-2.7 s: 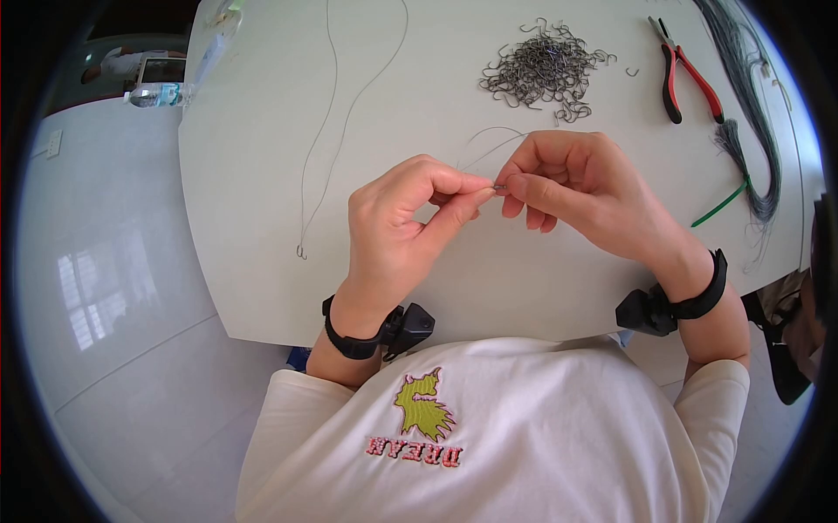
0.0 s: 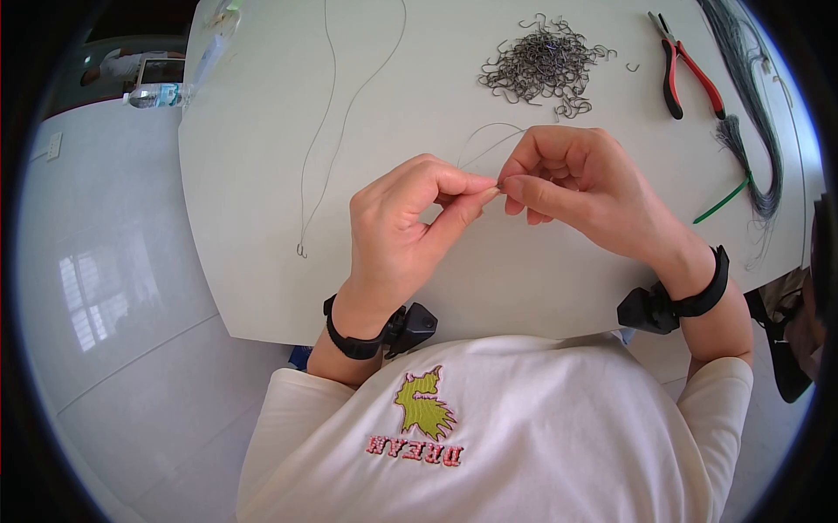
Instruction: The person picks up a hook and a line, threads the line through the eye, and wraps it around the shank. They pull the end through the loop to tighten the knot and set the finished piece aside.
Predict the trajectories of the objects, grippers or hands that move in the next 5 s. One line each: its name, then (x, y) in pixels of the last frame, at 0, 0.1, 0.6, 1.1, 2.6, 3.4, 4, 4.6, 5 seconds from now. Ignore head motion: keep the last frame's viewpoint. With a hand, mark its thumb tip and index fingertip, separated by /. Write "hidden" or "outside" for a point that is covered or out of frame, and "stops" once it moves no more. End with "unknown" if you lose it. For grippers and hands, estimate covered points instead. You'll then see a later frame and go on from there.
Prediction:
small metal fishing hook: (499, 187) (497, 187) (500, 188) (502, 189) (459, 78) (503, 82) (531, 113) (552, 143) (536, 133)
thin gray fishing line: (498, 139) (496, 138) (497, 140) (500, 139) (504, 146) (525, 124) (540, 118) (546, 126) (546, 164)
right hand: (517, 187)/(515, 198) (516, 187)/(514, 198) (511, 181)/(513, 198) (512, 184)/(512, 198) (534, 170)/(538, 165) (529, 140)/(523, 120) (557, 142)/(568, 140) (559, 116)/(566, 113) (537, 128)/(540, 139)

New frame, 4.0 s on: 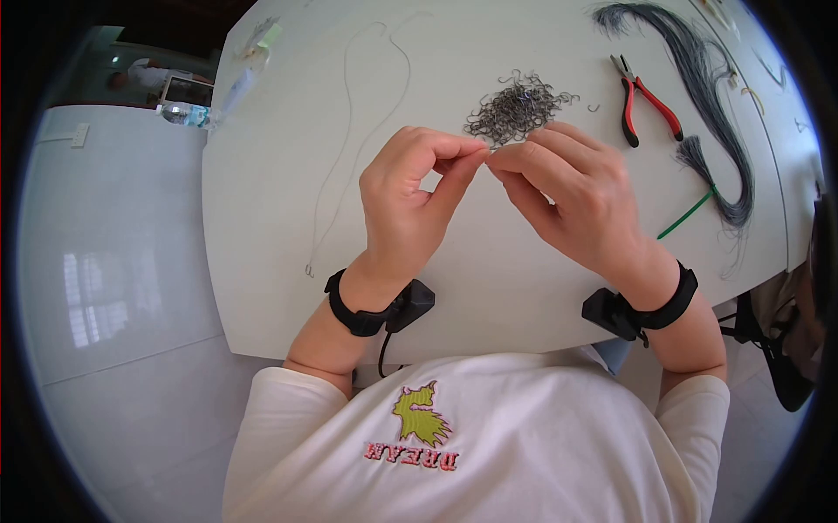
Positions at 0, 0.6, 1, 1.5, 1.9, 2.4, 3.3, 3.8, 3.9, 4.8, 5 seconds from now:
small metal fishing hook: (490, 150) (508, 172) (493, 165) (464, 138) (371, 104) (284, 122) (471, 178) (468, 188) (463, 188) (403, 163) (391, 159)
thin gray fishing line: (495, 153) (501, 159) (501, 187) (473, 168) (453, 151) (372, 156) (483, 188) (482, 194) (477, 195) (547, 123) (560, 97)
left hand: (475, 151)/(471, 148) (484, 176)/(482, 174) (473, 170)/(471, 168) (448, 146)/(449, 139) (365, 117)/(383, 116) (272, 140)/(285, 130) (457, 184)/(457, 178) (450, 191)/(451, 188) (448, 192)/(448, 189) (386, 168)/(394, 166) (376, 167)/(387, 163)
right hand: (509, 170)/(514, 166) (509, 150)/(514, 147) (493, 161)/(499, 170) (492, 183)/(492, 181) (506, 163)/(515, 161) (512, 175)/(524, 161) (497, 187)/(508, 181) (500, 195)/(510, 189) (499, 193)/(508, 189) (627, 112)/(622, 115) (739, 87)/(713, 80)

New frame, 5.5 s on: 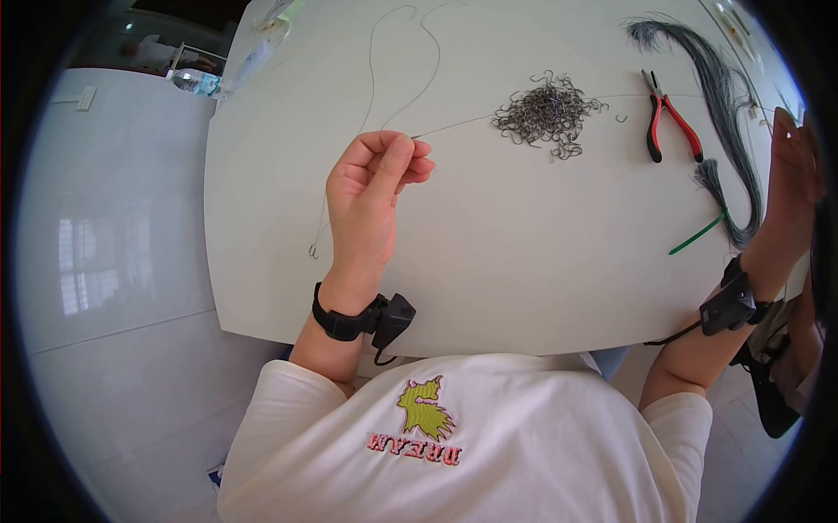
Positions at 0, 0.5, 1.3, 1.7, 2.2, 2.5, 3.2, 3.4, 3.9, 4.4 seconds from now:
small metal fishing hook: (415, 137) (423, 139) (510, 166) (521, 177) (493, 137) (503, 134) (489, 132) (492, 138) (507, 155) (498, 156)
thin gray fishing line: (609, 95) (615, 112) (593, 176) (620, 136) (582, 183) (611, 139) (615, 137) (620, 131) (615, 135) (613, 135)
left hand: (399, 141)/(408, 140) (405, 142)/(414, 141) (494, 168)/(489, 161) (504, 176)/(500, 170) (477, 139)/(493, 143) (488, 135)/(507, 136) (470, 130)/(492, 132) (473, 134)/(497, 136) (490, 155)/(507, 158) (481, 151)/(501, 152)

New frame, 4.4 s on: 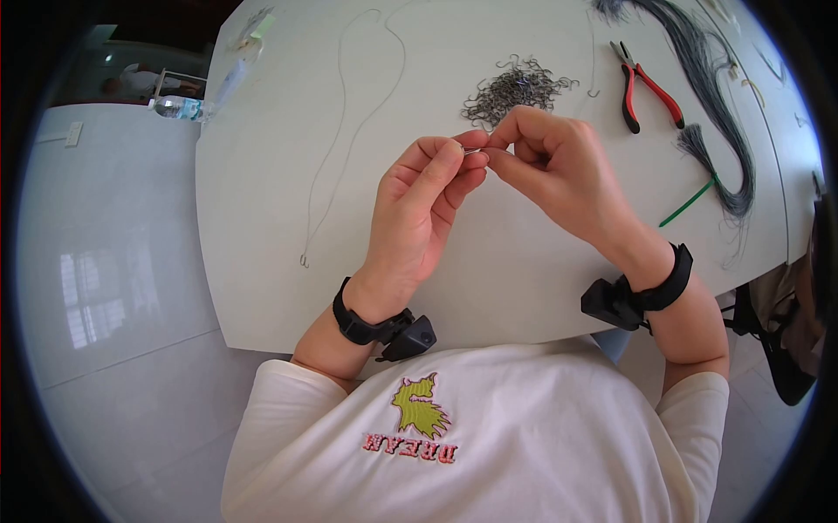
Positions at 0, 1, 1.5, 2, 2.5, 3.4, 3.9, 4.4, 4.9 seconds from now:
small metal fishing hook: (463, 146) (438, 138) (438, 137) (458, 151) (477, 168) (476, 177) (476, 196) (472, 208) (484, 208)
thin gray fishing line: (581, 110) (533, 129) (580, 87) (556, 174) (556, 110) (552, 112) (550, 121) (543, 121) (553, 124)
left hand: (446, 143)/(466, 142) (423, 141)/(436, 137) (421, 140)/(434, 139) (443, 155)/(439, 150) (466, 178)/(461, 168) (461, 173)/(467, 172) (462, 191)/(464, 194) (464, 202)/(461, 209) (475, 202)/(474, 211)
right hand: (495, 157)/(509, 160) (546, 129)/(556, 136) (620, 88)/(625, 96) (564, 98)/(553, 81) (495, 170)/(495, 169) (491, 171)/(496, 177) (495, 189)/(496, 187) (488, 200)/(491, 195) (502, 201)/(507, 199)

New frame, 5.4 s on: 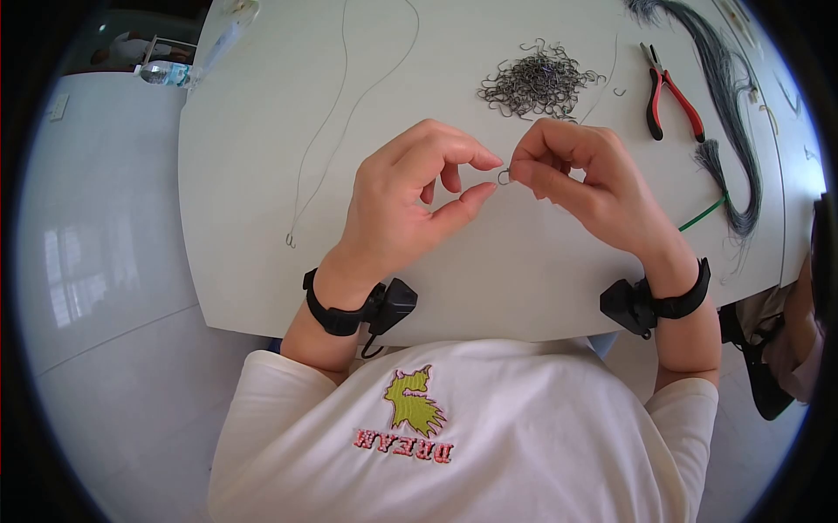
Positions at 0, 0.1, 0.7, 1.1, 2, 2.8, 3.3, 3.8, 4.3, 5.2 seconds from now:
small metal fishing hook: (504, 177) (503, 176) (495, 174) (492, 169) (493, 162) (495, 164) (495, 170) (494, 173) (493, 176) (502, 163)
left hand: (483, 183)/(487, 165) (484, 184)/(486, 169) (474, 174)/(469, 177) (473, 168)/(470, 168) (475, 170)/(474, 170) (479, 165)/(481, 160) (483, 176)/(481, 164) (480, 179)/(477, 172) (482, 181)/(473, 180) (482, 158)/(483, 158)
right hand: (521, 171)/(525, 172) (519, 170)/(524, 172) (512, 169)/(517, 170) (511, 167)/(513, 168) (520, 168)/(522, 160) (519, 168)/(519, 163) (522, 174)/(526, 169) (520, 178)/(528, 174) (520, 185)/(528, 180) (533, 168)/(542, 166)

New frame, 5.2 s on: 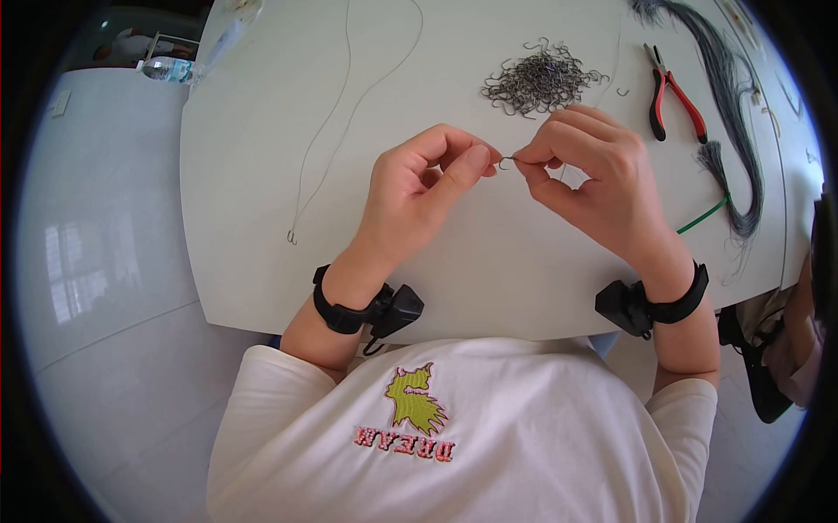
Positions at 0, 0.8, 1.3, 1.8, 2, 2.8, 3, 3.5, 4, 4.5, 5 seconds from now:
left hand: (486, 157)/(487, 156) (491, 175)/(483, 175) (490, 175)/(484, 175) (492, 170)/(485, 165) (497, 180)/(488, 169) (493, 172)/(487, 166) (494, 174)/(495, 170) (497, 175)/(496, 174) (483, 167)/(481, 162) (485, 170)/(484, 158) (487, 180)/(485, 139)
right hand: (537, 167)/(546, 165) (524, 174)/(532, 169) (525, 178)/(534, 173) (530, 172)/(536, 167) (530, 171)/(536, 167) (525, 176)/(520, 167) (525, 176)/(523, 173) (525, 171)/(528, 178) (534, 175)/(519, 132) (522, 168)/(521, 171) (523, 173)/(527, 170)

